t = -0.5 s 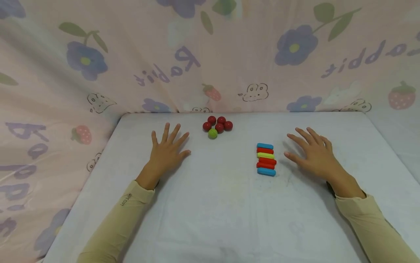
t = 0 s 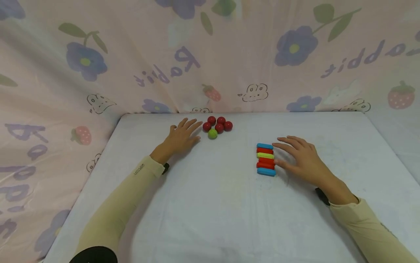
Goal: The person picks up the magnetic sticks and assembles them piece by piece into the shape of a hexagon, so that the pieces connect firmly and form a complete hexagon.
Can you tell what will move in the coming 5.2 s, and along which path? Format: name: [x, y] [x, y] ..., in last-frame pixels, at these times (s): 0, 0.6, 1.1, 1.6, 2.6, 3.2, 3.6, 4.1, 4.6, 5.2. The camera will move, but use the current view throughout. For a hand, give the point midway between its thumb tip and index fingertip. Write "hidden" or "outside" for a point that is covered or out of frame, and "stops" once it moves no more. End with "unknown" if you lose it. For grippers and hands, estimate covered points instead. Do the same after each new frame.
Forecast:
red magnetic ball: [207, 126] [207, 126] [207, 126] [205, 129] [192, 152] [194, 165] stops
blue magnetic stick: [266, 172] [266, 172] [266, 172] [266, 172] [266, 174] [266, 175] [262, 172] [250, 170] [236, 167] [221, 165]
left hand: [202, 129] [208, 126] [209, 127] [208, 128] [195, 153] [197, 166] stops
right hand: [278, 155] [274, 169] [274, 174] [273, 175] [273, 180] [272, 181] [269, 178] [256, 174] [242, 170] [226, 167]

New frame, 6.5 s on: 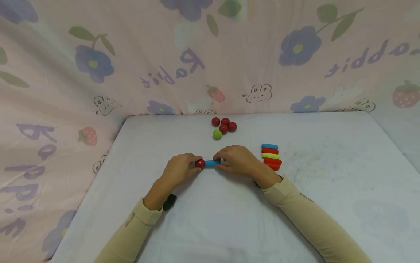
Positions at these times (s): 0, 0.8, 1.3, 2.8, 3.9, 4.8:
right hand: [217, 165] [217, 166] [219, 161] [245, 120] [235, 127] [239, 128]

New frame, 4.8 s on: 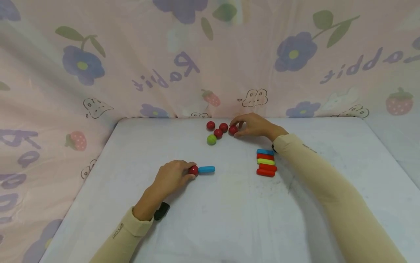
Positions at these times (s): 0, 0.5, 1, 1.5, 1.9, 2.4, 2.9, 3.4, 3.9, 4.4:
red magnetic ball: [233, 131] [239, 130] [245, 136] [247, 142] [247, 149] [240, 158] [229, 163] [222, 167] stops
right hand: [235, 132] [240, 131] [246, 136] [250, 143] [248, 150] [243, 159] [231, 164] [223, 168] stops

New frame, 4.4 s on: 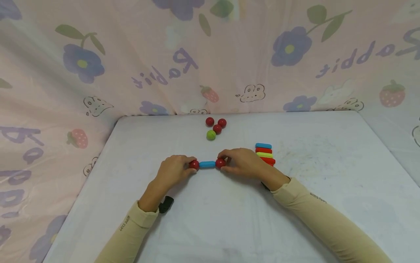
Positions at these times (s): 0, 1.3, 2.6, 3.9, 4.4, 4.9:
red magnetic stick: [264, 166] [264, 166] [264, 170] [247, 164] [234, 165] [233, 162]
right hand: [221, 165] [259, 164] [268, 172] [249, 168] [235, 168] [235, 165]

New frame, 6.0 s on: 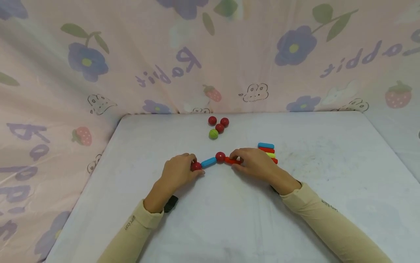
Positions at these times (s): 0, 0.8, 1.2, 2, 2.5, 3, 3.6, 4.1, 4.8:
red magnetic ball: [197, 167] [197, 166] [198, 166] [199, 180] [195, 182] stops
blue magnetic stick: [209, 162] [209, 162] [209, 162] [207, 169] [203, 170] [203, 173] [203, 170] [202, 168] [199, 173]
red magnetic ball: [220, 157] [220, 157] [220, 156] [215, 158] [209, 158] [208, 158] [207, 158] stops
red magnetic stick: [233, 161] [232, 161] [232, 161] [227, 158] [222, 159] [221, 159] [220, 159] [220, 159] [217, 157]
left hand: [201, 170] [205, 167] [206, 168] [213, 157] [211, 159] [211, 160] [210, 160] stops
right hand: [234, 165] [233, 165] [232, 164] [228, 162] [223, 161] [222, 161] [221, 162] [221, 161] [235, 129]

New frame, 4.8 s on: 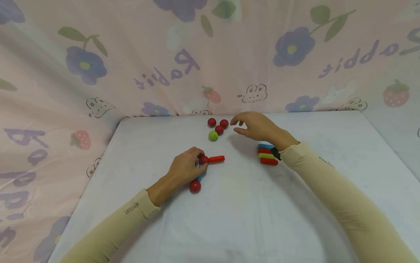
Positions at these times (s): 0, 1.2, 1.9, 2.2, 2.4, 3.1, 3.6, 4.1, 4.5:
red magnetic ball: [195, 186] [198, 187] [198, 184] [198, 184] [198, 184] [201, 182] stops
red magnetic stick: [217, 159] [216, 158] [213, 155] [213, 155] [213, 155] [212, 152] stops
red magnetic ball: [224, 123] [224, 123] [227, 124] [228, 126] [229, 126] [235, 126] [238, 126] [245, 128] [248, 132]
right hand: [235, 130] [228, 122] [230, 125] [230, 126] [231, 127] [238, 127] [240, 127] [247, 130] [250, 132]

